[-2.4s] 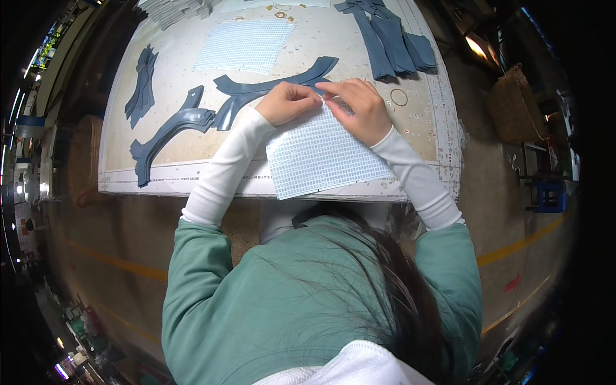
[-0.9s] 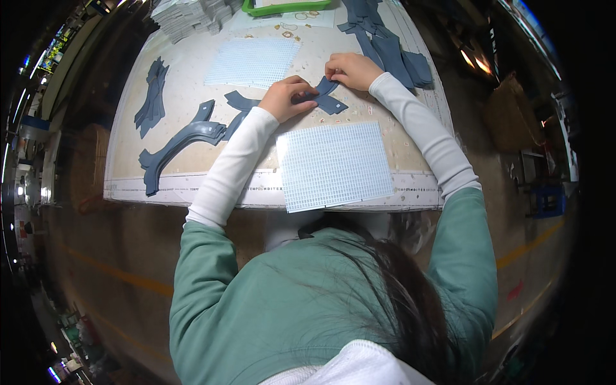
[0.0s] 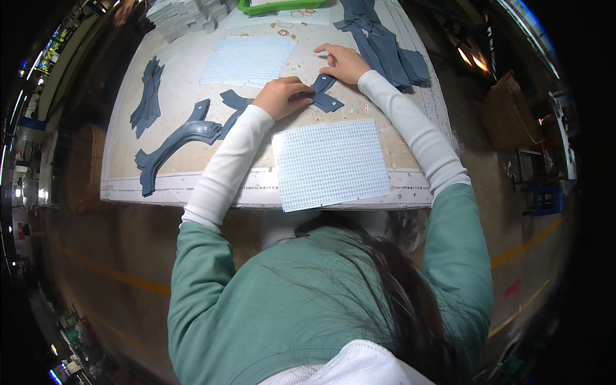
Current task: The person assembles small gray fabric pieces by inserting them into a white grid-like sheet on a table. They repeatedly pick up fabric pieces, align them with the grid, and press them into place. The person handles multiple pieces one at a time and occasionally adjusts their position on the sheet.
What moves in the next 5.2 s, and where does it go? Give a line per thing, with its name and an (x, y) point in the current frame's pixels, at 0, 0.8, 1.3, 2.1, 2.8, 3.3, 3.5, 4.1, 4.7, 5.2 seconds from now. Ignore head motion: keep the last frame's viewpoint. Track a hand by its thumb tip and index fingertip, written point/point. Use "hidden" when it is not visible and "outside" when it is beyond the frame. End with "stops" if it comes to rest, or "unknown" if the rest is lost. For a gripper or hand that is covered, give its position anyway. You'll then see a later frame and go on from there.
stack of curved gray fabric pieces: (289, 97) (286, 97) (284, 102) (280, 102) (262, 85) (166, 125) (175, 138) (183, 134) (228, 76) (212, 65)
left hand: (309, 101)/(313, 91) (303, 100)/(312, 93) (304, 99)/(312, 92) (300, 98)/(313, 76) (266, 90)/(264, 87) (149, 140)/(154, 132) (160, 148)/(163, 139) (193, 135)/(187, 130) (231, 62)/(233, 47) (191, 38)/(191, 30)
right hand: (327, 68)/(316, 52) (330, 70)/(306, 57) (328, 99)/(333, 77) (348, 86)/(352, 71) (270, 88)/(271, 85) (180, 112)/(177, 109) (188, 125)/(185, 123) (217, 92)/(211, 86) (249, 46)/(244, 48) (211, 38)/(207, 31)

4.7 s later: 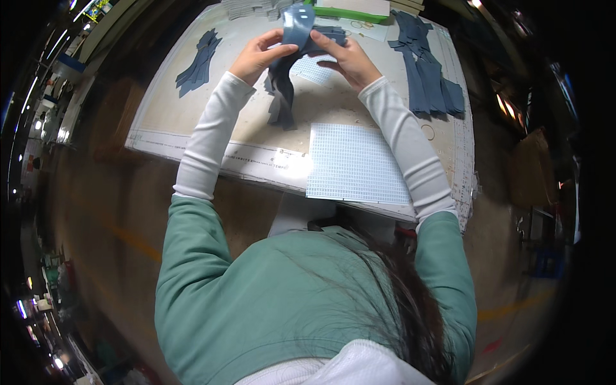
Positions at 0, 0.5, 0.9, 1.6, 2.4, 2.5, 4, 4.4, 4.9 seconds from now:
stack of curved gray fabric pieces: (287, 60) (278, 47) (219, 61) (310, 69) (330, 82) (326, 81) (336, 81) stops
stack of curved gray fabric pieces: hidden hidden (166, 54) (188, 60) (318, 103) (317, 109) (330, 113) (337, 98) (332, 122)
left hand: (293, 49)/(297, 37) (262, 17)/(263, 11) (143, 30)/(140, 31) (156, 35)/(151, 33) (273, 105)/(267, 97) (266, 120)/(257, 110) (312, 122)/(315, 99) (322, 111)/(325, 87) (302, 118)/(305, 103)
right hand: (314, 39)/(307, 41) (282, 22)/(279, 15) (227, 25)/(229, 21) (355, 53)/(351, 51) (360, 105)/(363, 96) (354, 108)/(361, 97) (347, 119)/(346, 100) (349, 104)/(340, 87) (354, 141)/(355, 126)

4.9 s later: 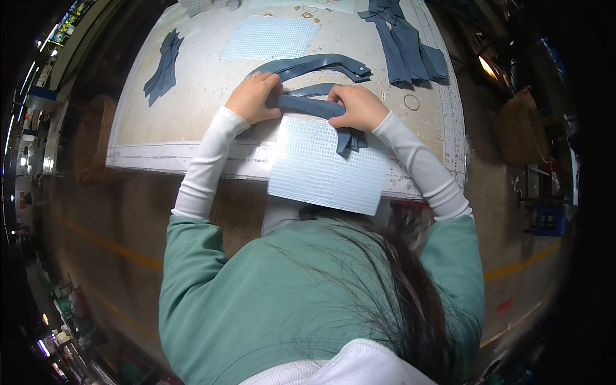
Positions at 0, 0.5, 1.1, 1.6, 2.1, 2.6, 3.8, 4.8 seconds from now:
stack of curved gray fabric pieces: (308, 63) (308, 63) (308, 63) (313, 57) (303, 62) (303, 47) (309, 67) (241, 28)
stack of curved gray fabric pieces: (308, 105) (299, 90) (295, 96) stops
left hand: (276, 106)/(277, 89) (268, 112)/(259, 96) (261, 119)/(248, 106) (317, 54)/(319, 49) (284, 76)/(280, 58) (281, 67)/(279, 50) (275, 78)/(265, 59) (251, 3)/(266, 14)
right hand: (334, 121)/(333, 105) (321, 93)/(315, 68) (328, 100)/(319, 81) (324, 52)/(326, 48) (324, 59)/(325, 50) (323, 56)/(321, 44) (343, 74)/(344, 62) (313, 25)/(309, 9)

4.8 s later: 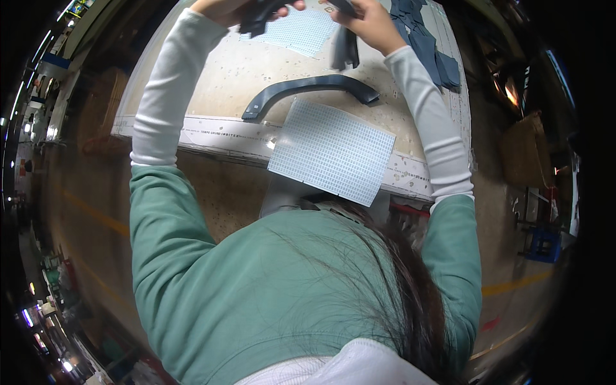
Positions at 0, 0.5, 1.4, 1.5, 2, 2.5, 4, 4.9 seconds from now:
stack of curved gray fabric pieces: (269, 8) (308, 81) (327, 78) (327, 79) (308, 81) (320, 75) outside (274, 23)
left hand: outside/(292, 0) (265, 84)/(270, 83) (303, 89)/(303, 77) (304, 89)/(304, 77) (331, 83)/(321, 74) (329, 82)/(331, 77) outside/(335, 8) (222, 53)/(241, 60)
right hand: (335, 17)/(333, 2) (341, 89)/(333, 69) (348, 89)/(337, 69) (350, 91)/(342, 69) (423, 104)/(428, 100) (424, 109)/(429, 107) (446, 39)/(382, 0) (314, 8)/(311, 13)

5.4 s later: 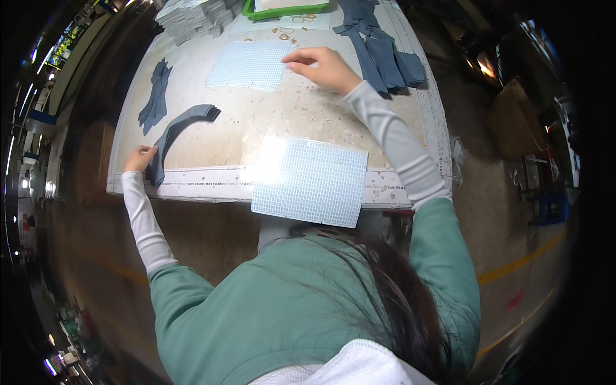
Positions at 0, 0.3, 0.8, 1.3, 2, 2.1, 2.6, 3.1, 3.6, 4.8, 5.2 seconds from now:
stack of straight gray fabric strips: (366, 63) (366, 64) (354, 47) (342, 57) (298, 87) (296, 94) (282, 96) (279, 98) stops
white grid label sheet: (250, 65) (250, 65) (250, 65) (250, 65) (250, 65) (250, 65) (250, 65) (250, 65) (250, 65) (257, 49) (254, 72)
left hand: (155, 145)/(150, 146) (236, 64)/(240, 51) (342, 38)/(351, 52) (334, 43)/(339, 48) (283, 101)/(283, 85) (281, 107)/(282, 91) (278, 109)/(273, 92) (263, 107)/(258, 96) (259, 112)/(256, 96) (244, 28)/(244, 21) (225, 60)/(237, 36)
right hand: (289, 68)/(285, 61) (367, 46)/(368, 45) (349, 53)/(357, 54) (332, 37)/(352, 29) (330, 95)/(329, 63) (320, 100)/(315, 68) (309, 103)/(306, 86) (311, 96)/(312, 87) (306, 101)/(308, 89) (340, 78)/(338, 72) (350, 67)/(342, 62)

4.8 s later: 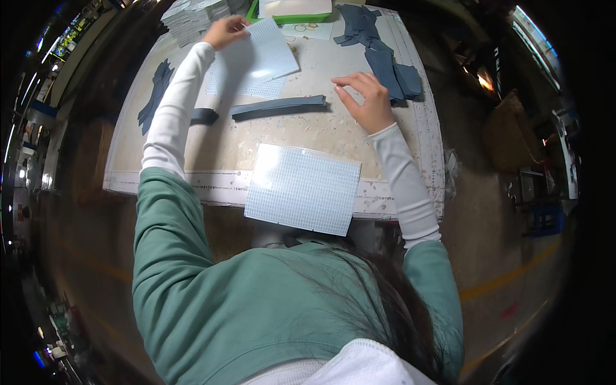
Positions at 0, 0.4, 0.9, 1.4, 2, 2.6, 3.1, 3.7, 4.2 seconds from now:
white grid label sheet: (258, 56) (258, 77) (312, 141) (313, 151) (310, 159) (312, 166) (315, 163) (293, 160) (292, 161)
left hand: (247, 34)/(247, 27) (226, 66)/(239, 44) (316, 108)/(317, 95) (320, 115)/(321, 106) (318, 122)/(318, 122) (312, 127)/(311, 127) (261, 134)/(263, 134) (315, 130)/(317, 123) (312, 123)/(314, 124)
right hand: (337, 89)/(336, 82) (348, 78)/(340, 73) (329, 117)/(335, 82) (335, 113)/(344, 78) (340, 106)/(339, 89) (328, 124)/(330, 123) (333, 122)/(335, 122) (331, 123)/(330, 119) (336, 119)/(335, 113)

